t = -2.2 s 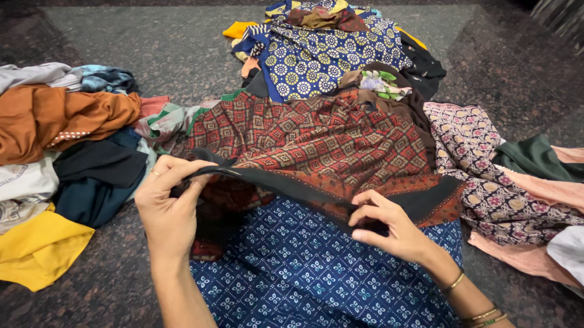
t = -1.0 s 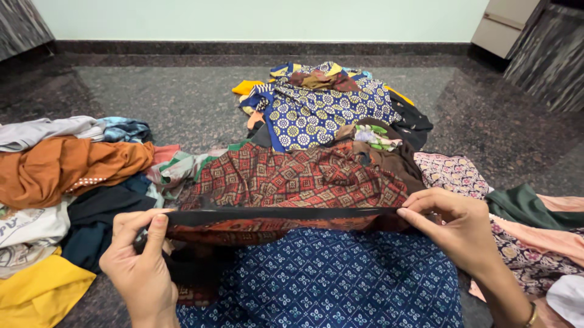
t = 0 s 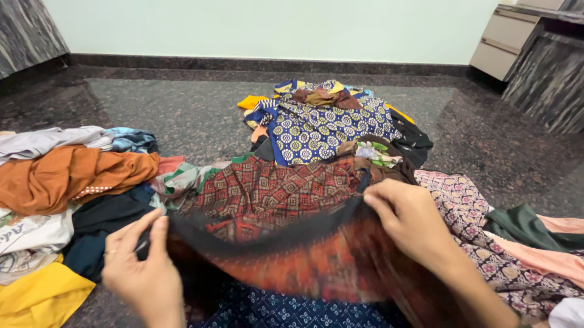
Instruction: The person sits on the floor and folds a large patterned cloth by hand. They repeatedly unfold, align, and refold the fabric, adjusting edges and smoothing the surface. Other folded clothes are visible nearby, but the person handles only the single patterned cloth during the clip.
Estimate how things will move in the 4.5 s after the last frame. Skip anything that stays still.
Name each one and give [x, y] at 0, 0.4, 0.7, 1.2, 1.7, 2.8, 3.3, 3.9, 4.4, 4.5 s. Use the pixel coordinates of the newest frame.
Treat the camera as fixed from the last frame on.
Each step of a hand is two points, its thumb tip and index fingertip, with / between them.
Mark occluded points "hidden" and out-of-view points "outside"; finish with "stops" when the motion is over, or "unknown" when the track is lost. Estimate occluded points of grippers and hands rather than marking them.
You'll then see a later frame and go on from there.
red patterned cloth with black border: [287, 228] [279, 207] [291, 203] [286, 207] [296, 185] outside [255, 22] [348, 45] [291, 34] [281, 27]
left hand: [160, 214]/[153, 208] [317, 238]/[319, 226] [217, 190]/[216, 185] [198, 213]/[195, 207] [220, 136]/[220, 136] outside outside outside outside outside
right hand: [367, 210]/[367, 210] [322, 237]/[323, 242] [353, 259]/[357, 250] [379, 272]/[372, 259] [431, 143]/[440, 138] outside outside outside [399, 38]/[396, 30] [386, 42]/[383, 35]

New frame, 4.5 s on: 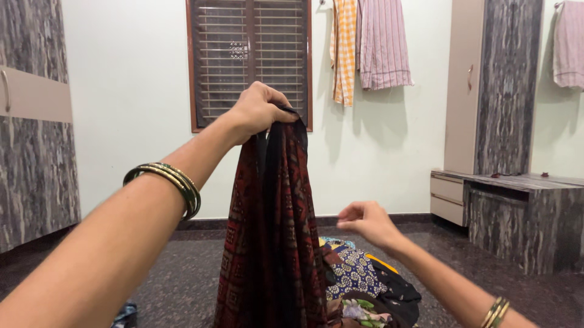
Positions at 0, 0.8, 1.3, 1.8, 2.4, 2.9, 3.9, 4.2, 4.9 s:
red patterned cloth with black border: [272, 228] [255, 231] [247, 229] [262, 216] [312, 168] [296, 185] outside outside outside
left hand: [293, 119]/[292, 115] [261, 100]/[263, 99] [227, 98]/[226, 95] [193, 106]/[195, 103] [218, 82]/[221, 77] [202, 117]/[208, 122] outside outside outside
right hand: [340, 224]/[338, 218] [312, 258]/[314, 247] [354, 230]/[346, 226] [393, 153]/[397, 148] [439, 86]/[450, 94] [470, 115]/[475, 103] outside outside outside

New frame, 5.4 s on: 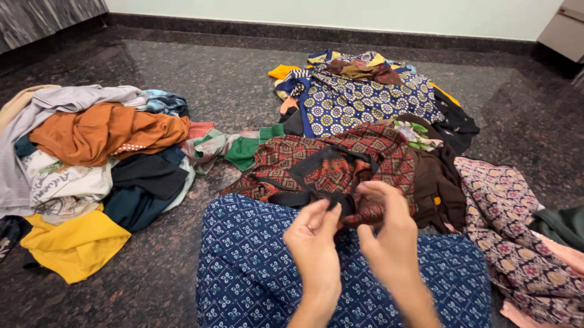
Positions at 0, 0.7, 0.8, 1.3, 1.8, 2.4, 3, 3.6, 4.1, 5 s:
red patterned cloth with black border: [324, 171] [320, 176] [315, 171] [308, 103] [360, 158] [372, 161] [321, 127] [338, 168] [332, 171] [347, 166]
left hand: [336, 206]/[331, 198] [277, 190]/[273, 184] [249, 187]/[245, 182] [73, 42]/[62, 34] [247, 73]/[245, 56] [218, 117]/[219, 103] outside [171, 86]/[165, 72] [147, 95]/[143, 82] [186, 118]/[186, 104]
right hand: [365, 223]/[367, 190] [337, 185]/[321, 146] [328, 188]/[311, 155] [409, 77]/[408, 72] [452, 121]/[448, 114] [279, 131]/[275, 120] outside [387, 179]/[393, 162] [339, 160]/[336, 142] [360, 167]/[352, 157]

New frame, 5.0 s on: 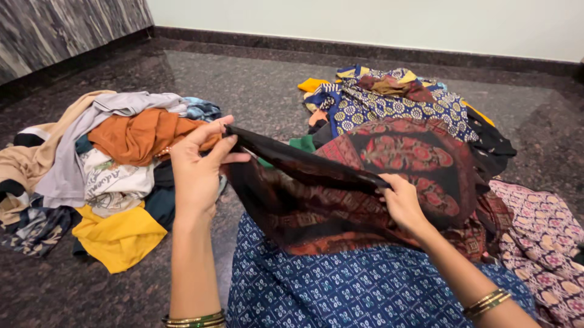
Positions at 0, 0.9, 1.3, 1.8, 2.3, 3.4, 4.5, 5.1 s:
red patterned cloth with black border: [374, 187] [373, 188] [370, 187] [376, 186] [377, 188] [375, 145] [454, 1] [380, 200]
left hand: [231, 138]/[231, 126] [164, 128]/[161, 119] [149, 138]/[146, 130] [148, 144]/[144, 136] [145, 147]/[142, 139] outside outside [206, 189]/[201, 187]
right hand: [384, 187]/[377, 177] [312, 240]/[315, 211] [322, 231]/[324, 210] [334, 202]/[333, 197] [329, 231]/[324, 225] [502, 98]/[505, 93] outside [423, 297]/[425, 282]

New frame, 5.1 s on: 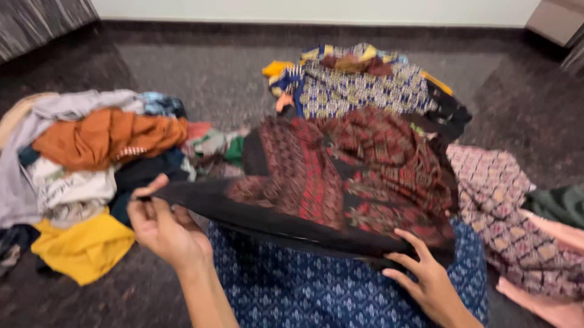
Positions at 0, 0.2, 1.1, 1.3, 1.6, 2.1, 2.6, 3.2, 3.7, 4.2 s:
red patterned cloth with black border: [342, 187] [330, 195] [314, 192] [308, 189] stops
left hand: [158, 194]/[151, 192] [145, 198]/[146, 194] [133, 203]/[133, 200] [130, 203]/[129, 201] [121, 211]/[120, 209] [117, 218]/[117, 216] [121, 220]/[115, 215] [125, 219]/[125, 213] [120, 227]/[117, 222] [120, 235]/[116, 230]
right hand: [391, 275]/[392, 261] [370, 278]/[376, 262] [329, 222]/[329, 223] [344, 181]/[338, 178] [315, 244]/[308, 237] [296, 252]/[297, 238] [329, 234]/[327, 228] [327, 236]/[334, 239] [316, 226]/[311, 222] [313, 268]/[304, 264]

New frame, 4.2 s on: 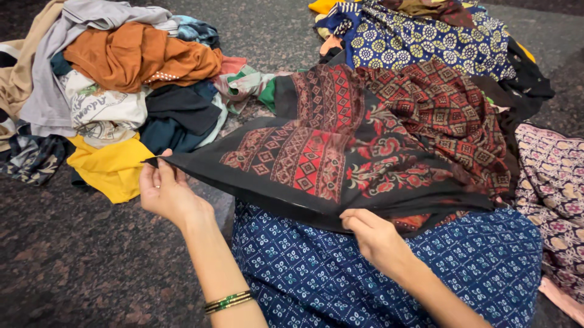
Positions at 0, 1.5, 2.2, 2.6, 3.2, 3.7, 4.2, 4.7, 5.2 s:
red patterned cloth with black border: [365, 146] [359, 145] [361, 144] [363, 144] [365, 144] [360, 144] [362, 146] [364, 145] [394, 125]
left hand: [159, 158]/[155, 152] [157, 166]/[154, 160] [156, 162]/[149, 157] [155, 161]/[151, 156] [156, 164]/[151, 158] [158, 166]/[156, 166] [162, 167]/[159, 166] [155, 161]/[150, 158] [202, 29]/[195, 20]
right hand: [353, 229]/[344, 223] [310, 212]/[314, 209] [358, 197]/[359, 188] [361, 193]/[362, 191] [352, 184]/[351, 181] [342, 212]/[335, 202] [305, 230]/[313, 215] [331, 213]/[333, 206] [539, 109]/[552, 99]

